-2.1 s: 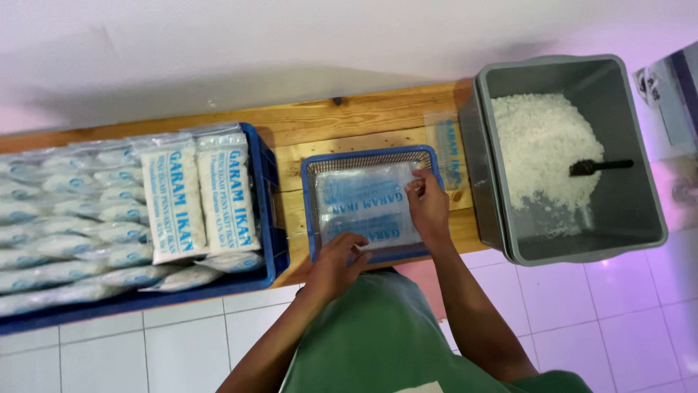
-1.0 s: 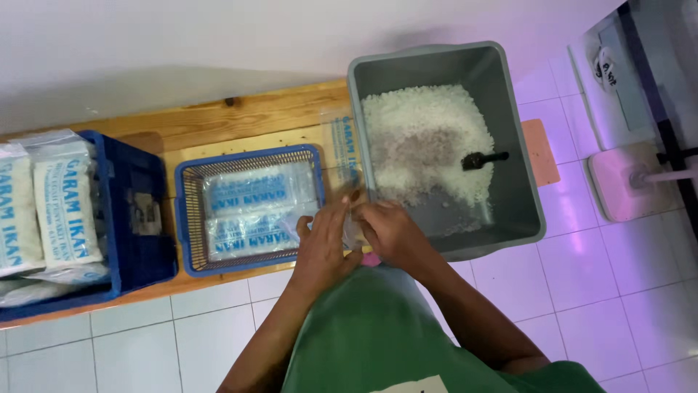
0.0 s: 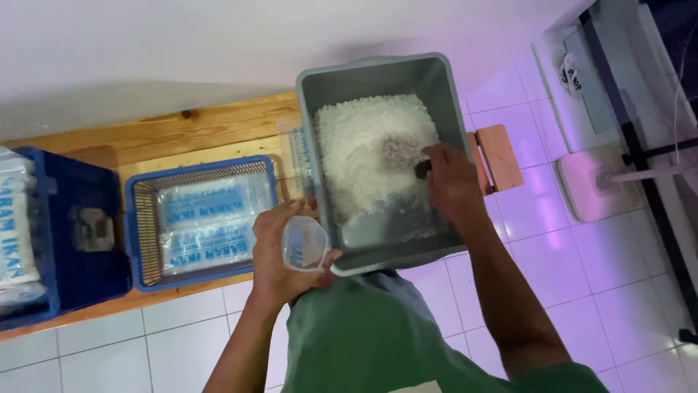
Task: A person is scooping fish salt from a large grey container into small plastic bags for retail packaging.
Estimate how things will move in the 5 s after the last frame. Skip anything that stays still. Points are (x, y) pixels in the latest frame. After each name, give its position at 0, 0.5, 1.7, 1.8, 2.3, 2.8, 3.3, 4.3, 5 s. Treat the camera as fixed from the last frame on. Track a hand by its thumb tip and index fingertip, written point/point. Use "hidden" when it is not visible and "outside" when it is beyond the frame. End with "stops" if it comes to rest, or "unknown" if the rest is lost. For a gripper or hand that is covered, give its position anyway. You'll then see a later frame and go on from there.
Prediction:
clear plastic bag with blue print: (304, 243) (338, 232) (346, 232) (352, 229) (368, 214) (346, 220) (346, 230) (356, 223) (358, 233)
small black scoop: (425, 168) (431, 179) (378, 203) (392, 196) (384, 202) (407, 186) (355, 209) (367, 219) (393, 226)
left hand: (343, 256)/(298, 207) (370, 238)/(333, 203) (374, 239)/(345, 207) (377, 236)/(350, 204) (394, 221)/(365, 186) (372, 230)/(330, 195) (371, 237)/(344, 210) (380, 234)/(356, 203) (380, 247)/(359, 213)
right hand: (429, 170)/(425, 151) (450, 182)/(458, 191) (396, 205)/(397, 204) (413, 196)/(410, 191) (406, 202)/(421, 193) (440, 193)/(439, 188) (367, 216)/(373, 220) (387, 224)/(398, 218) (407, 230)/(418, 235)

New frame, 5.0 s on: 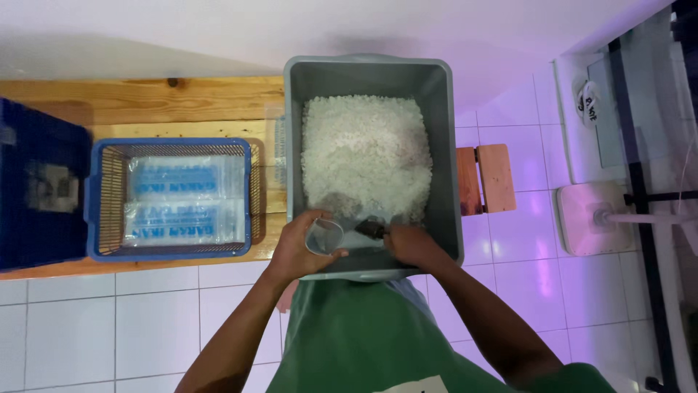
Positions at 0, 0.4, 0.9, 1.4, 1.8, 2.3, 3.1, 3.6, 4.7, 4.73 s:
small black scoop: (373, 229) (357, 201) (384, 208) (351, 226) (403, 236) (371, 200) (335, 232) (383, 217) (367, 216) (362, 219)
right hand: (384, 237)/(395, 244) (370, 208)/(376, 202) (409, 216)/(419, 212) (366, 236)/(383, 233) (414, 243)/(421, 249) (386, 208)/(390, 205) (346, 247)/(361, 233) (398, 223)/(405, 221) (390, 219)/(406, 218) (381, 225)/(398, 222)

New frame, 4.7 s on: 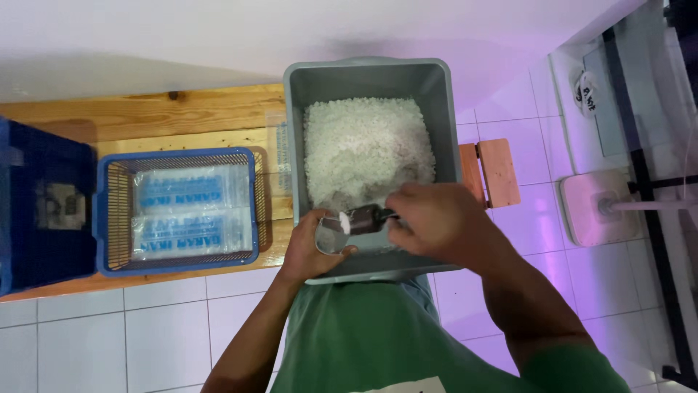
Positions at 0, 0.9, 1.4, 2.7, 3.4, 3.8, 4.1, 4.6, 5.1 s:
small black scoop: (366, 218) (410, 226) (399, 198) (405, 223) (397, 201) (386, 218) (344, 232) (406, 209) (369, 190)
right hand: (386, 223)/(403, 219) (421, 230)/(427, 244) (412, 209)/(418, 211) (415, 231)/(426, 226) (413, 211)/(418, 205) (406, 222)/(412, 215) (353, 244)/(364, 230) (418, 223)/(429, 225) (379, 199)/(385, 196)

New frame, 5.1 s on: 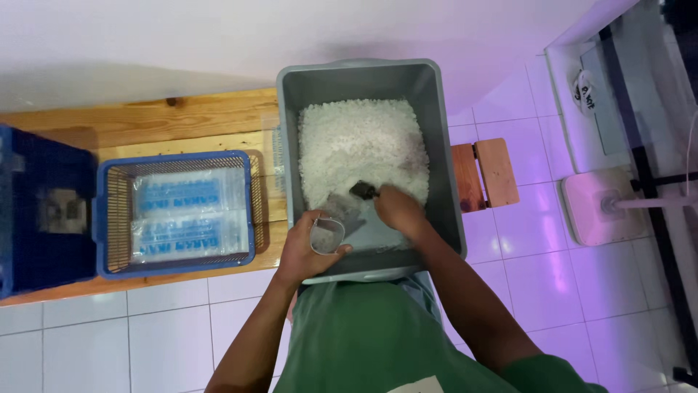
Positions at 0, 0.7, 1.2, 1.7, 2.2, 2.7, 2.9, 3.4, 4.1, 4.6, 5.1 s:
small black scoop: (365, 191) (364, 222) (378, 204) (411, 205) (411, 198) (366, 223) (339, 233) (410, 218) (397, 200) (379, 224) (374, 214)
right hand: (375, 200)/(381, 197) (380, 222)/(400, 222) (401, 216)/(408, 211) (421, 217)/(424, 222) (425, 214)/(434, 214) (385, 228)/(394, 225) (354, 246)/(366, 238) (431, 238)/(434, 237) (413, 211)/(419, 210) (397, 227)/(400, 216) (396, 224)/(401, 214)

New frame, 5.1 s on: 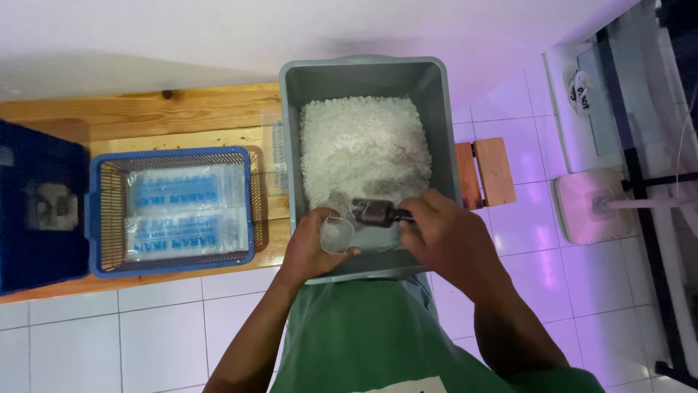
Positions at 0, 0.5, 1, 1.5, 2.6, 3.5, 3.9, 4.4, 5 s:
small black scoop: (377, 213) (388, 202) (396, 203) (348, 231) (363, 197) (353, 232) (402, 211) (370, 187) (393, 212)
right hand: (400, 224)/(405, 213) (396, 216)/(407, 206) (413, 214)/(417, 208) (360, 245)/(376, 234) (376, 202)/(382, 202) (364, 242)/(380, 234) (412, 221)/(423, 222) (378, 197)/(387, 195) (417, 217)/(417, 210)

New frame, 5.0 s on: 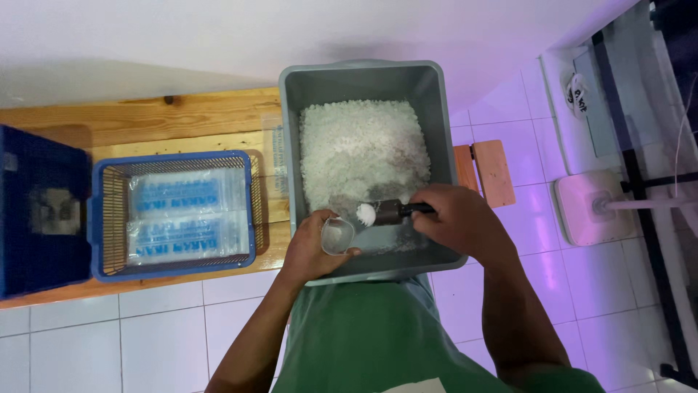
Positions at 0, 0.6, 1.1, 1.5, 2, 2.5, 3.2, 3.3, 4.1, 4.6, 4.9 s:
small black scoop: (389, 212) (384, 204) (402, 196) (399, 196) (380, 221) (386, 204) (382, 190) (387, 194) (358, 227) (377, 234) (342, 206)
right hand: (413, 217)/(414, 210) (407, 218)/(413, 207) (412, 207)/(420, 203) (412, 208)/(418, 204) (399, 224)/(406, 217) (408, 217)/(412, 205) (394, 197)/(398, 191) (401, 202)/(404, 197) (371, 240)/(384, 227) (388, 236)/(398, 241) (353, 212)/(361, 212)

